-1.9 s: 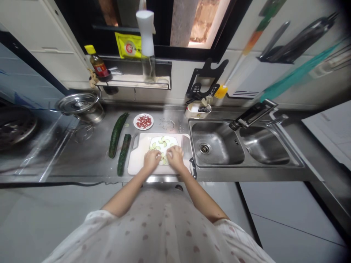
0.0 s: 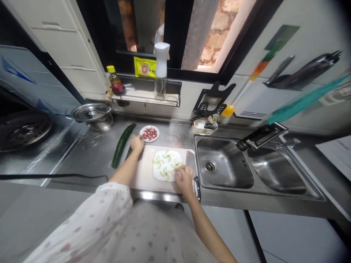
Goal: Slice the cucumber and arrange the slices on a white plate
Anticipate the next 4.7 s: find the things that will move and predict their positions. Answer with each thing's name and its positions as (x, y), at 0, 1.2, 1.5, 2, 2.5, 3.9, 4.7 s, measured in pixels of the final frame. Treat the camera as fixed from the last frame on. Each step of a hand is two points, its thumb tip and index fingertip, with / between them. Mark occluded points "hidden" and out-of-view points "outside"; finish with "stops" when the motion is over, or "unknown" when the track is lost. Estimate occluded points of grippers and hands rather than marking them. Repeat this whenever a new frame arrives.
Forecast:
right hand: (177, 172)/(174, 171) (181, 174)/(177, 172) (180, 174)/(177, 173) (176, 170)/(173, 169) (167, 166)/(165, 166) (162, 161)/(162, 163) (160, 160)/(161, 163)

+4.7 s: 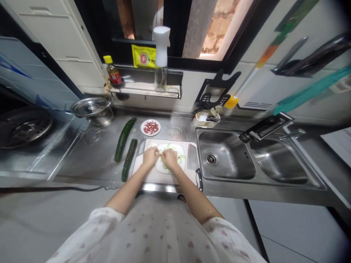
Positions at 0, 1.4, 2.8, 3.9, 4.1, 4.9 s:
left hand: (160, 153)/(158, 152) (160, 154)/(158, 152) (159, 154)/(158, 152) (154, 164)/(153, 161) (156, 165)/(156, 162) (156, 168)/(153, 161)
right hand: (163, 154)/(163, 156) (163, 154)/(164, 155) (164, 153)/(165, 155) (183, 170)/(184, 167) (181, 169)/(184, 166) (186, 170)/(189, 167)

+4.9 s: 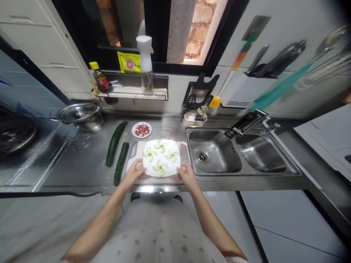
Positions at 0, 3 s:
left hand: (147, 168)/(145, 162) (149, 180)/(153, 172)

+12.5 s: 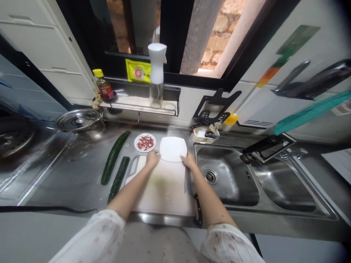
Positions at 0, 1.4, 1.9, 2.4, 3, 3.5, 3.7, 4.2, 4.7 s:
shorter cut cucumber: (119, 179) hidden hidden hidden (119, 175) (119, 179) (121, 179) (139, 187) (136, 189)
right hand: (181, 156)/(185, 152) (181, 156)/(187, 153) (181, 156)/(186, 153) (184, 156)/(190, 153) (192, 190)/(195, 186) (191, 193)/(196, 185) (191, 193)/(196, 185) (190, 193)/(196, 186) (188, 193)/(188, 190)

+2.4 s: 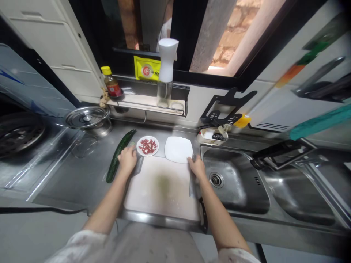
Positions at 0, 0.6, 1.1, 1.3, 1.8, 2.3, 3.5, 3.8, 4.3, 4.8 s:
shorter cut cucumber: hidden (124, 174) (123, 178) (126, 179) (143, 189) (140, 191) stops
black-handled kitchen knife: (196, 195) (198, 190) (198, 193) (198, 192) (197, 194) (192, 192) (168, 187) (168, 188) (169, 191) (170, 195)
left hand: (134, 151)/(135, 146) (128, 172)/(125, 161) (127, 176)/(126, 164) (130, 180)/(131, 168) (145, 191)/(153, 179) (147, 192)/(155, 181) (159, 188)/(165, 181) stops
right hand: (190, 158)/(196, 155) (197, 194)/(200, 190) (197, 197)/(201, 189) (196, 197)/(202, 188) (195, 197)/(202, 189) (194, 197)/(193, 194) (173, 198)/(172, 194) (172, 198)/(171, 194) (173, 204)/(172, 199) (174, 207)/(173, 201)

